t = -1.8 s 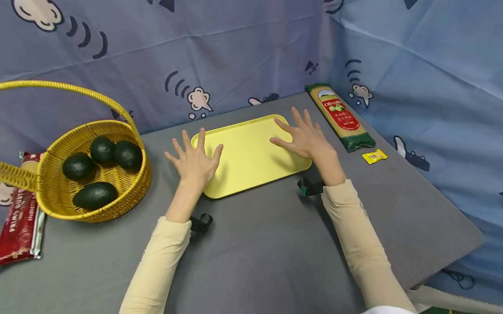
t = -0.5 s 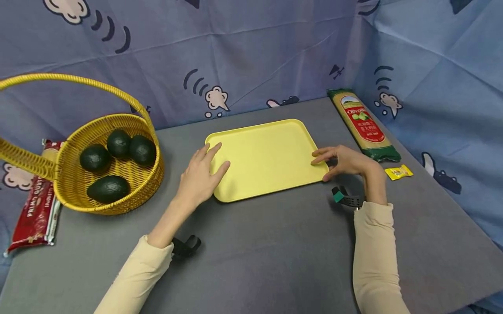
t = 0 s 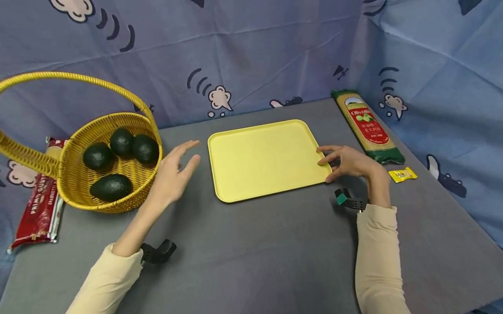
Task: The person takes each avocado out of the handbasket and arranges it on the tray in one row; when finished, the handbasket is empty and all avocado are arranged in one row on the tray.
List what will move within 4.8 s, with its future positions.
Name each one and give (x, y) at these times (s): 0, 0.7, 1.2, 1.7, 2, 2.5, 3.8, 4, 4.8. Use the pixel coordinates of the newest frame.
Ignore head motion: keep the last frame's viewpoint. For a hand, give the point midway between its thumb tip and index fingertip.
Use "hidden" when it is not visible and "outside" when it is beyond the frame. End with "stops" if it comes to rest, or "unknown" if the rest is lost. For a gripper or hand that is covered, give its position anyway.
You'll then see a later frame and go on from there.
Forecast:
dark green avocado: (145, 149) (145, 149) (145, 149) (145, 149) (145, 149) (145, 149) (145, 150) (145, 151) (145, 161)
left hand: (207, 148) (153, 148) (148, 148) (126, 157) (120, 159) (105, 158) (154, 141) (156, 143) (158, 152)

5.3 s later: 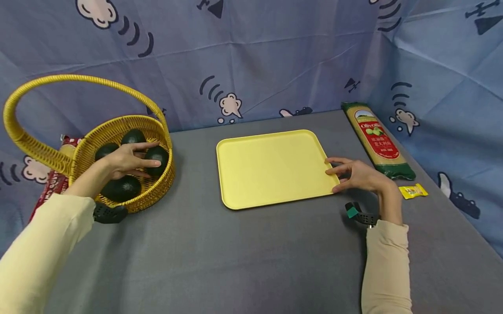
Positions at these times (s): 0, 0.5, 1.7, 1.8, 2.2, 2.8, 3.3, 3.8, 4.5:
dark green avocado: (156, 161) (152, 161) (161, 161) (170, 160) (209, 153) (250, 141) (266, 137) (286, 136) (295, 136)
left hand: (168, 153) (162, 152) (168, 153) (176, 153) (216, 146) (257, 137) (276, 131) (298, 130) (305, 131)

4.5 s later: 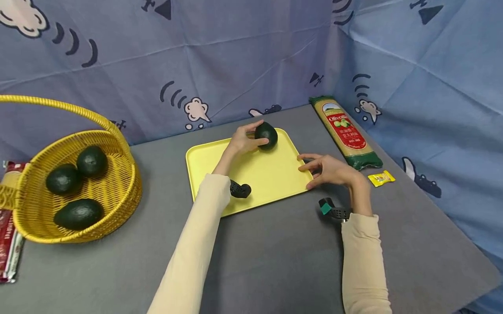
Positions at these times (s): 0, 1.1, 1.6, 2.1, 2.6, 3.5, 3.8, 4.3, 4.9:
dark green avocado: (266, 136) (280, 132) stops
left hand: (274, 130) (287, 127) (287, 128) (272, 125) (242, 134) (139, 171) (82, 186) (79, 193) (91, 195)

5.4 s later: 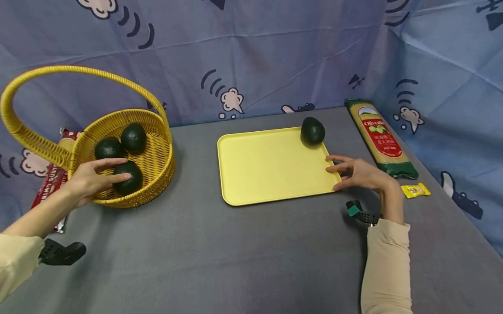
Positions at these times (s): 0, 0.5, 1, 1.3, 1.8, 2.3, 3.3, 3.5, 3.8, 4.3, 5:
dark green avocado: (127, 177) (130, 176) (135, 175) (136, 175) (136, 174) (131, 172) (196, 148) (221, 148) (239, 151) (249, 144) (261, 134)
left hand: (143, 168) (147, 165) (152, 164) (154, 165) (147, 166) (144, 163) (201, 142) (225, 144) (245, 147) (255, 141) (267, 130)

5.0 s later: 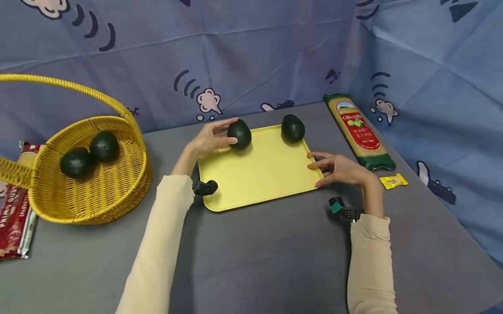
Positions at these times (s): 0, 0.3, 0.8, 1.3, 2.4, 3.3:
dark green avocado: (239, 135) (253, 133) (263, 131) (263, 131) (271, 129) (271, 130)
left hand: (246, 130) (260, 128) (271, 127) (268, 126) (274, 124) (207, 141)

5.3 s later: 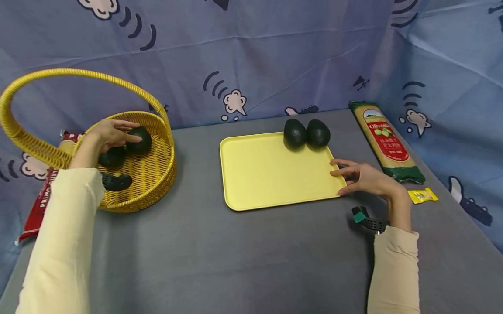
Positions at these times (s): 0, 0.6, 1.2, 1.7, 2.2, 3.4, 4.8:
dark green avocado: (138, 141) (151, 141) (150, 140) (143, 138) (140, 137) (235, 144) (259, 138)
left hand: (153, 131) (164, 132) (159, 130) (151, 128) (144, 131) (243, 140) (267, 134)

